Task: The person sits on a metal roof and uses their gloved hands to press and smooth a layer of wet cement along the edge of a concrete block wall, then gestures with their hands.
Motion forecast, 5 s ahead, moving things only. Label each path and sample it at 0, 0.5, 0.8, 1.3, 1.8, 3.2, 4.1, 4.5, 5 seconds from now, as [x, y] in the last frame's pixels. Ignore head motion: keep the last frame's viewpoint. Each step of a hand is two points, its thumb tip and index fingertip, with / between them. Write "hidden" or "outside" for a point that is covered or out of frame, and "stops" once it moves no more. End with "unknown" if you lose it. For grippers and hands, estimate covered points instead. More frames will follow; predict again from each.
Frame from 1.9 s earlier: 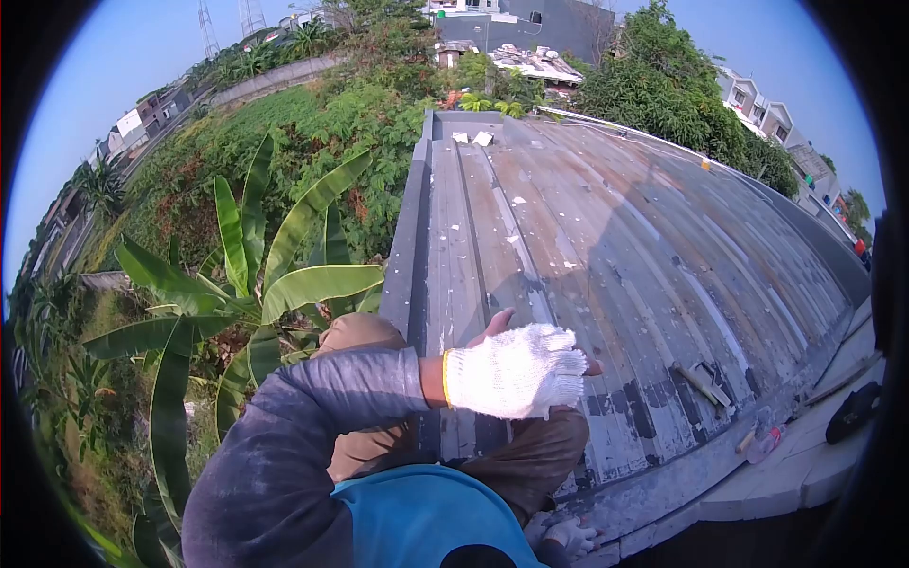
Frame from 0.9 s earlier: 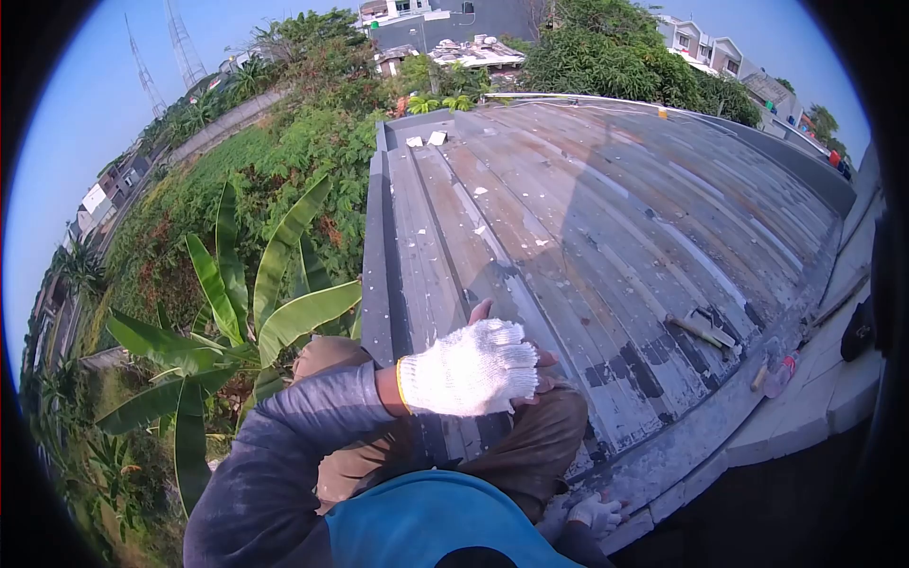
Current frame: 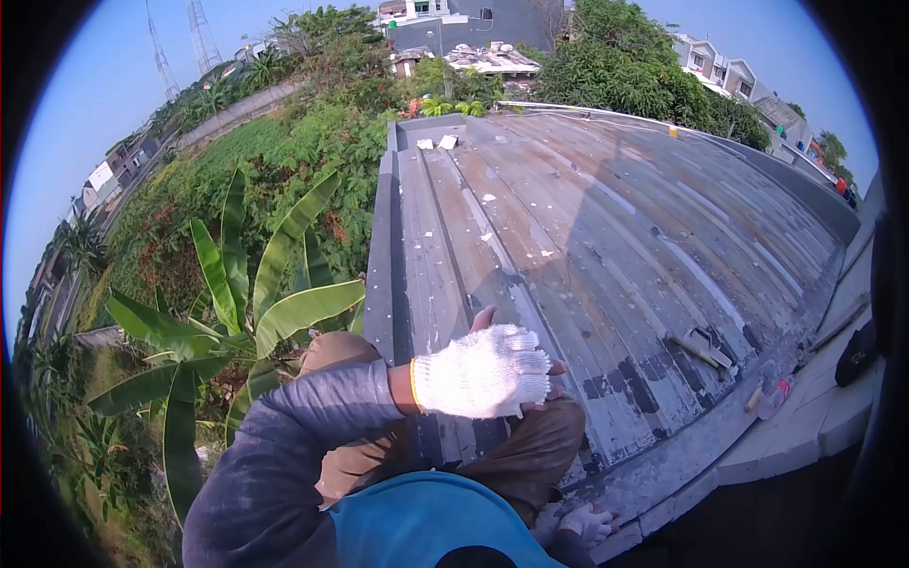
left hand: [512, 336]/[545, 319] [498, 330]/[548, 334] [498, 317]/[548, 334] [526, 410]/[532, 373] [497, 410]/[504, 384] [518, 409]/[527, 374] [504, 415]/[512, 384] [503, 411]/[509, 382] [512, 398]/[522, 373]

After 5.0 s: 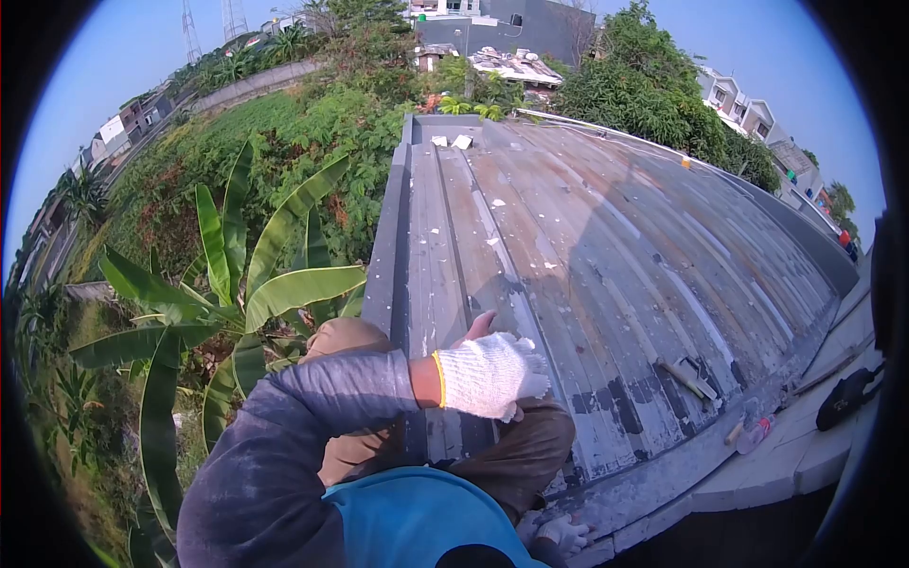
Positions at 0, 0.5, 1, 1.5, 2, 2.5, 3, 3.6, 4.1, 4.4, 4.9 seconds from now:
left hand: [517, 403]/[529, 379] [532, 407]/[549, 384] [526, 397]/[547, 387] [525, 379]/[550, 381] [524, 396]/[544, 390] [525, 400]/[545, 382] [526, 406]/[548, 378] [521, 414]/[548, 376] [536, 407]/[536, 388] [533, 410]/[536, 387] [496, 410]/[515, 391]

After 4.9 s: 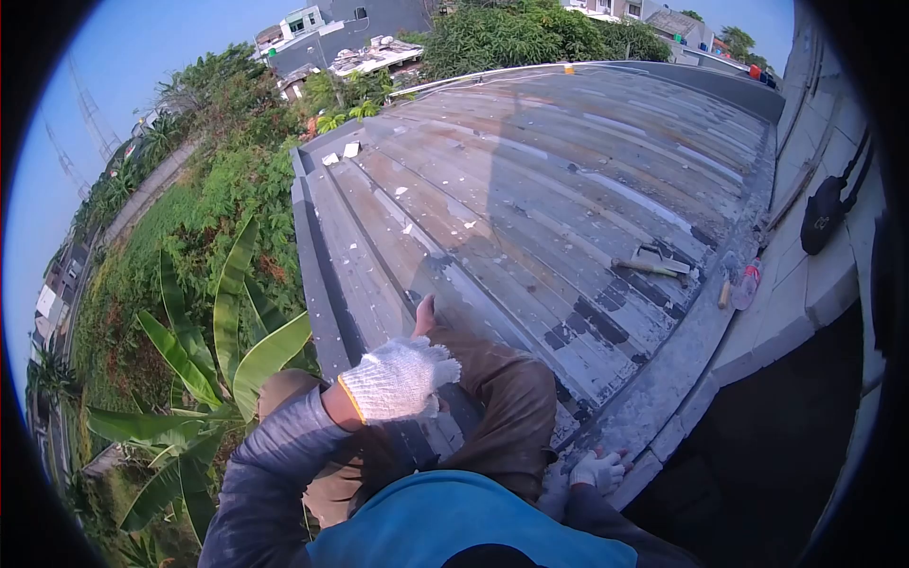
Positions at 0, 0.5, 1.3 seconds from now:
left hand: [433, 399]/[442, 374] [443, 396]/[449, 372] [468, 388]/[476, 365]

